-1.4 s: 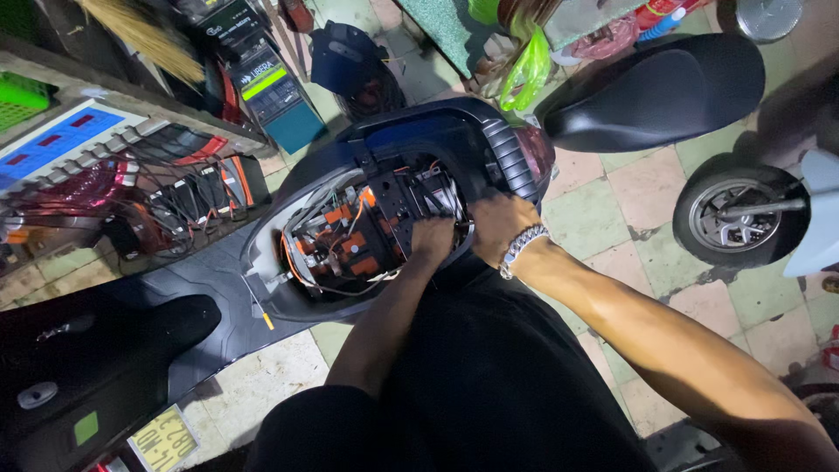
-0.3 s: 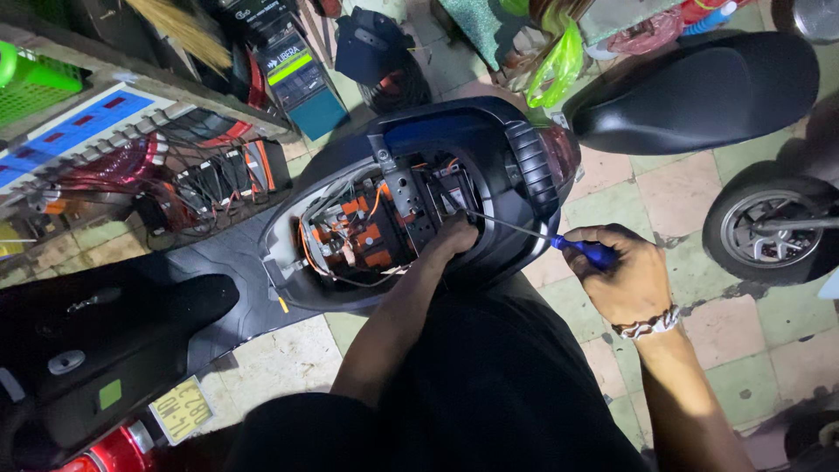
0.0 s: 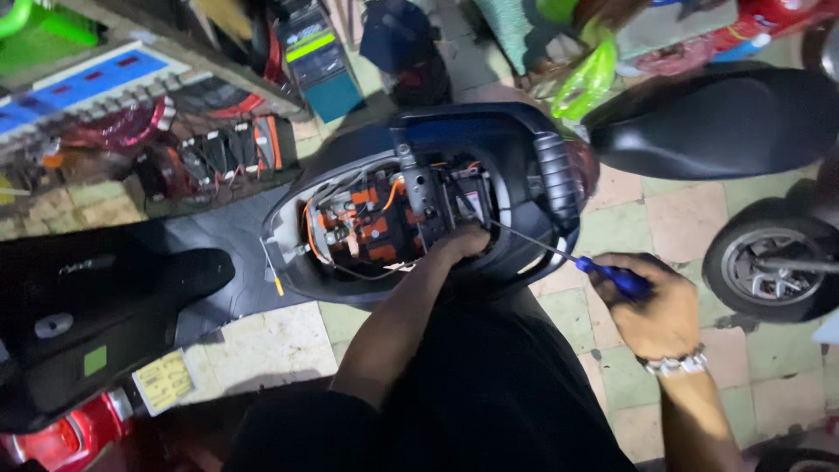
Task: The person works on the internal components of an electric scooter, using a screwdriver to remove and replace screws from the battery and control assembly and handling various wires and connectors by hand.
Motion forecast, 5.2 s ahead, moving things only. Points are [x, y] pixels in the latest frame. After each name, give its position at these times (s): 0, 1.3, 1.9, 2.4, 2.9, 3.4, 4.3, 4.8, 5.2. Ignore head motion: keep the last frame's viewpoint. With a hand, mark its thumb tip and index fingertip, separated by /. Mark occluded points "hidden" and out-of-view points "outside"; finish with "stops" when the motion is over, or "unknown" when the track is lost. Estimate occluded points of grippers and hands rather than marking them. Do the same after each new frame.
long blue-handled screwdriver: [583, 264] [608, 271] [578, 273] [566, 278] [560, 289] [556, 334] [565, 344] [510, 308] [496, 287]
left hand: [488, 232]/[488, 237] [506, 248]/[505, 252] [466, 274]/[465, 272] [464, 274]/[461, 273] [461, 258]/[462, 262] [462, 235]/[469, 237] [474, 235]/[476, 240] [485, 233]/[487, 235] [483, 242]/[484, 248]
right hand: [600, 280]/[600, 261] [622, 293]/[629, 279] [587, 292]/[601, 284] [573, 294]/[587, 289] [571, 306]/[582, 291] [567, 355]/[573, 336] [573, 365]/[581, 346] [508, 331]/[516, 306] [490, 303]/[498, 282]

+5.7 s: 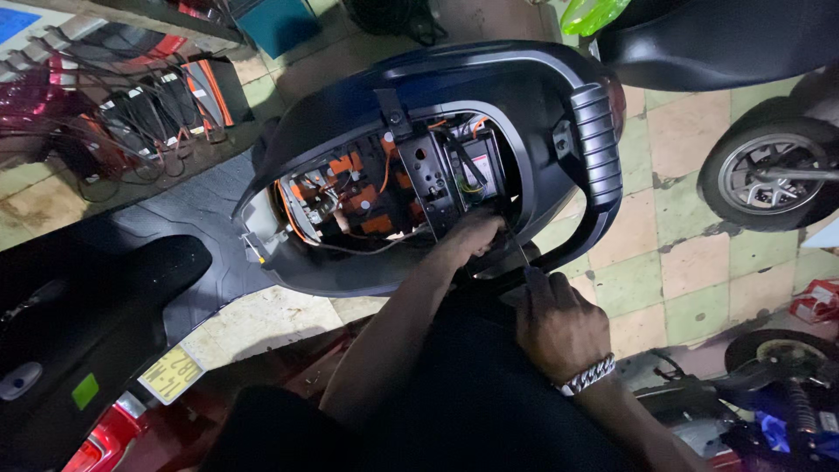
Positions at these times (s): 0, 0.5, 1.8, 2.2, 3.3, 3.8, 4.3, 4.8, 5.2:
long blue-handled screwdriver: [532, 274] [514, 274] [525, 258] [522, 252] [523, 245] [532, 248] [533, 247] [546, 251] [545, 248]
left hand: [502, 222]/[503, 233] [499, 244]/[510, 249] [511, 226]/[515, 234] [508, 220]/[511, 232] [510, 216]/[519, 220] [506, 218]/[523, 221] [500, 220]/[521, 228] [487, 223]/[489, 221] [490, 226]/[494, 220]
right hand: [523, 295]/[533, 269] [508, 274]/[530, 253] [530, 285]/[548, 265] [524, 274]/[543, 261] [523, 266]/[529, 251] [526, 258]/[546, 241] [531, 261]/[538, 248] [552, 269]/[554, 253] [549, 261]/[552, 243]

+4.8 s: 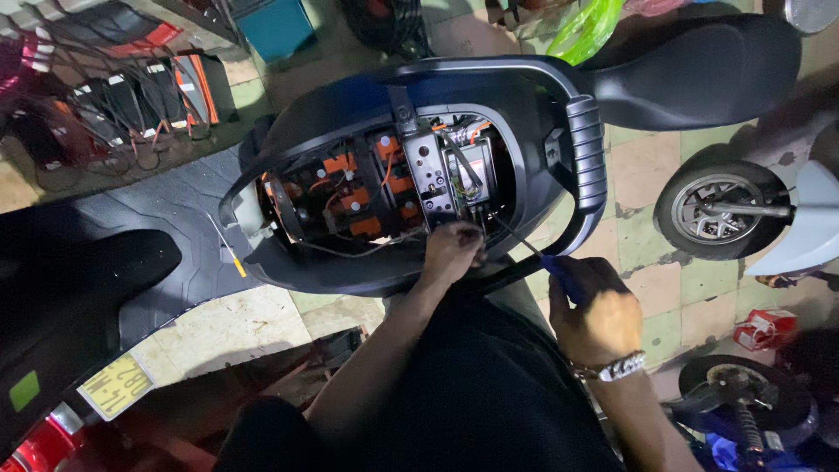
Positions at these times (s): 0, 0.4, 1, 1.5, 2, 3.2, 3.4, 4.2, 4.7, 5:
long blue-handled screwdriver: [547, 261] [546, 258] [567, 237] [522, 255] [527, 248] [534, 254] [534, 257] [574, 292] [587, 302] [574, 322]
left hand: [483, 236]/[485, 234] [486, 238]/[490, 233] [485, 234]/[486, 233] [485, 242]/[482, 216] [498, 242]/[512, 224] [491, 240]/[482, 224] [469, 229]/[463, 223] [469, 213]/[469, 210] [474, 209]/[484, 217] [457, 206]/[469, 202]
right hand: [552, 278]/[555, 263] [549, 270]/[552, 253] [580, 243]/[593, 233] [532, 268]/[525, 259] [532, 275]/[524, 251] [525, 265]/[549, 245] [535, 265]/[544, 262] [586, 352]/[631, 353] [608, 338]/[630, 334] [579, 339]/[586, 323]

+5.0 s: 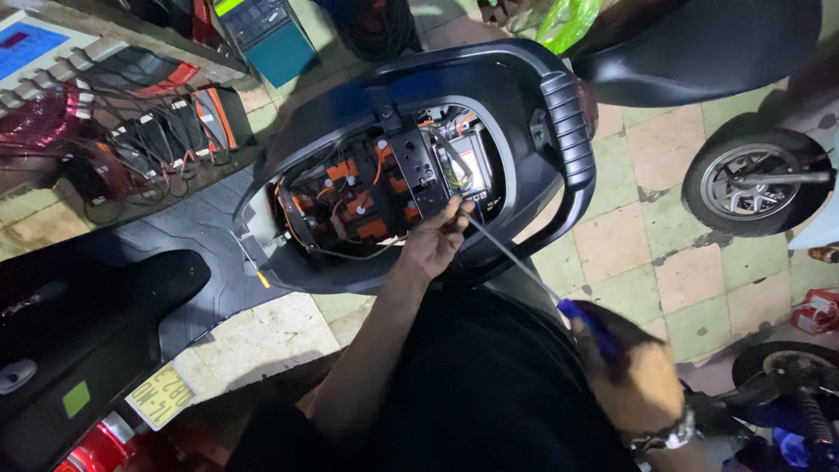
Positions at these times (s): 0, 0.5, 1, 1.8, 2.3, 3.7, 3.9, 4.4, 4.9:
long blue-handled screwdriver: [566, 307] [568, 321] [585, 317] [592, 304] [586, 298] [533, 267] [529, 265] [521, 257] [526, 246]
left hand: [448, 204]/[461, 199] [472, 198]/[483, 199] [481, 200]/[484, 214] [486, 209]/[486, 227] [485, 229]/[485, 226] [502, 234]/[499, 246] [504, 233]/[493, 252] [503, 229]/[496, 245] [505, 220]/[512, 238]
right hand: [572, 324]/[580, 307] [571, 339]/[574, 319] [592, 333]/[590, 315] [597, 319]/[592, 302] [589, 312]/[590, 294] [538, 284]/[541, 261] [531, 280]/[536, 264] [516, 280]/[539, 272] [526, 255]/[539, 248]

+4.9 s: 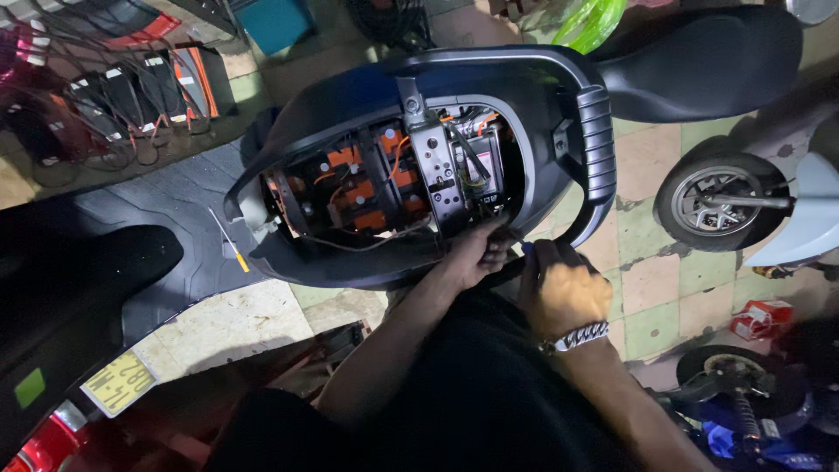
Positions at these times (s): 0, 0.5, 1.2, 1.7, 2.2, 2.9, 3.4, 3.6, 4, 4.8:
long blue-handled screwdriver: [527, 249] [528, 248] [532, 245] [541, 253] [532, 250] [586, 275] [609, 266] [612, 263] [611, 264] [605, 265]
left hand: [503, 220]/[509, 239] [507, 223]/[509, 241] [514, 222]/[500, 244] [516, 226]/[507, 247] [501, 219]/[510, 249] [486, 207]/[486, 199] [487, 188]/[484, 184] [481, 190]/[479, 187] [481, 189]/[476, 194] [481, 198]/[476, 200]
right hand: [527, 258]/[540, 253] [522, 261]/[537, 233] [529, 258]/[554, 261] [528, 252]/[552, 244] [530, 268]/[559, 267] [595, 293]/[593, 276] [616, 286]/[618, 266] [621, 284]/[622, 263] [618, 282]/[621, 264] [614, 284]/[614, 264]

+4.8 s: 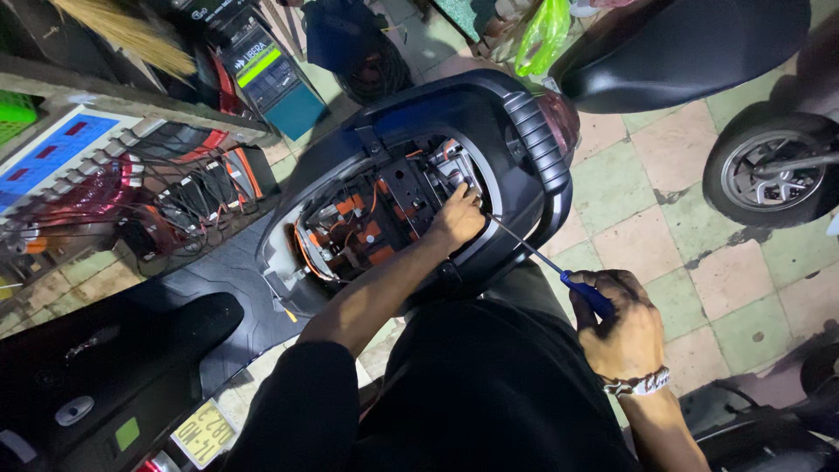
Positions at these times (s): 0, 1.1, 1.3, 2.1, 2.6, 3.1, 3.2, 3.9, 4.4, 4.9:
long blue-handled screwdriver: [566, 278] [525, 269] [521, 269] [512, 263] [505, 273] [504, 272] [502, 273] [486, 278] [492, 276] [494, 270]
left hand: [471, 220]/[468, 222] [477, 254]/[472, 245] [490, 253]/[485, 242] [485, 249]/[483, 244] [486, 245]/[485, 252] [483, 244]/[482, 254] [480, 240]/[479, 252] [485, 240]/[482, 255] [486, 243]/[492, 253] [447, 240]/[464, 259]
right hand: [578, 297]/[574, 276] [533, 293]/[538, 268] [526, 288]/[529, 268] [520, 286]/[528, 264] [513, 283]/[521, 267] [510, 299]/[517, 272] [501, 289]/[529, 295] [478, 291]/[486, 263] [484, 286]/[512, 290] [501, 284]/[521, 284]

